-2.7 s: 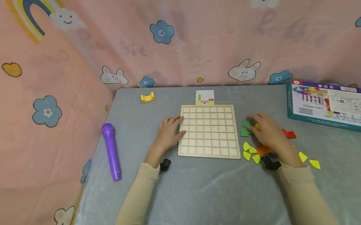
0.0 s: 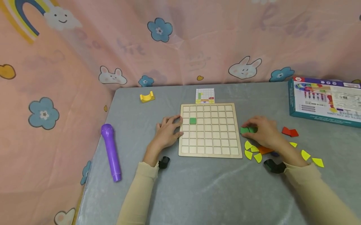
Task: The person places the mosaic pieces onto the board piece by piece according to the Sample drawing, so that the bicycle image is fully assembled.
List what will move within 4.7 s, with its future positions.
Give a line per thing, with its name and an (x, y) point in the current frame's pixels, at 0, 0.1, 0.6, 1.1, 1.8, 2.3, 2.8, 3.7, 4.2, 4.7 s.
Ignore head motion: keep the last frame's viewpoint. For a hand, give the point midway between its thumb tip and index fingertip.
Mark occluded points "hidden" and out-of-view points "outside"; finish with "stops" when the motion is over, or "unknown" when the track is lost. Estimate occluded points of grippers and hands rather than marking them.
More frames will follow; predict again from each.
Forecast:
green square tile: (244, 131) (240, 127) (205, 125) (194, 127) stops
green square tile: (252, 130) (252, 130) (252, 130) (252, 130) (253, 130) (253, 130) (252, 131) (194, 134) stops
right hand: (246, 131) (242, 129) (208, 126) (197, 129) (227, 124) (256, 130) (253, 131) (199, 133) (196, 134) (203, 133)

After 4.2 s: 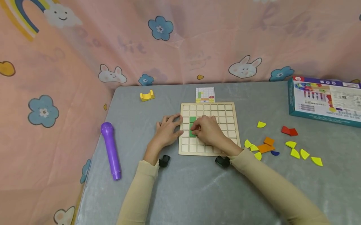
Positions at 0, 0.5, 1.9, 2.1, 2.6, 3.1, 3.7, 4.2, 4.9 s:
yellow quarter-circle tile: (248, 143) (248, 143) (230, 126) (218, 123) (202, 120) stops
yellow quarter-circle tile: (261, 124) (261, 124) (261, 124) (261, 124) (261, 124) (261, 124) (261, 124) (262, 123) (235, 125)
right hand: (196, 132) (202, 131) (231, 129) (220, 125) (206, 118) (204, 119) (236, 121) (261, 123) (236, 126)

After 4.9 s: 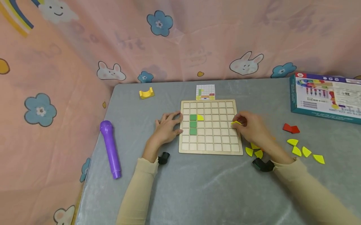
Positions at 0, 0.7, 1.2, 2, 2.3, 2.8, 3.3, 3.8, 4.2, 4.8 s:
yellow quarter-circle tile: (236, 122) (192, 133) (186, 140) stops
yellow quarter-circle tile: (249, 151) (249, 151) (249, 151) (249, 151) (248, 150) (218, 137) (195, 140) stops
right hand: (237, 124) (196, 133) (191, 138) (251, 150) (249, 152) (220, 140) (199, 138) (197, 139) (207, 140) (252, 143)

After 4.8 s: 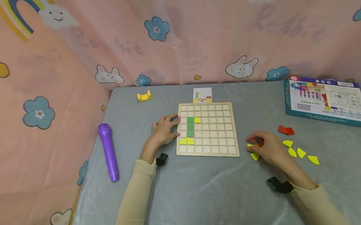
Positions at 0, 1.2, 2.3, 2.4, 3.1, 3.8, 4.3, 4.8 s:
yellow quarter-circle tile: (250, 146) (204, 143) (183, 149) stops
yellow quarter-circle tile: (255, 156) (255, 156) (255, 156) (255, 156) (252, 155) (249, 154) (207, 148) (190, 148)
right hand: (248, 145) (207, 143) (188, 146) (188, 145) (243, 146) (249, 153) (212, 146) (195, 147)

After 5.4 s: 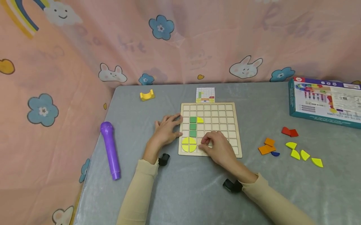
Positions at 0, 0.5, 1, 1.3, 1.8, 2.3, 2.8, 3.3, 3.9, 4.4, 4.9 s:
orange square tile: (270, 142) (269, 142) (269, 142) (264, 140) (225, 138) (203, 141) stops
orange square tile: (263, 150) (263, 150) (263, 150) (263, 150) (263, 150) (263, 150) (263, 150) (263, 150) (264, 151) (254, 147) (223, 144)
right hand: (206, 145) (248, 144) (271, 142) (266, 139) (228, 139) (207, 141) (205, 141) (230, 143) (265, 151) (256, 148) (226, 145)

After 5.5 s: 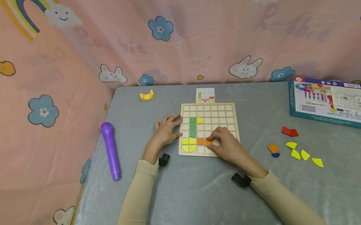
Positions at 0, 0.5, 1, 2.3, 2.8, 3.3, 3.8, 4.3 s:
orange square tile: (274, 149) (274, 149) (274, 149) (217, 142) stops
dark blue semicircle tile: (275, 155) (275, 155) (275, 155) (275, 155) (275, 155) (275, 155) (276, 157) (268, 152)
right hand: (213, 143) (214, 142) (263, 144) (221, 142) (234, 141) (275, 152) (279, 156) (266, 153)

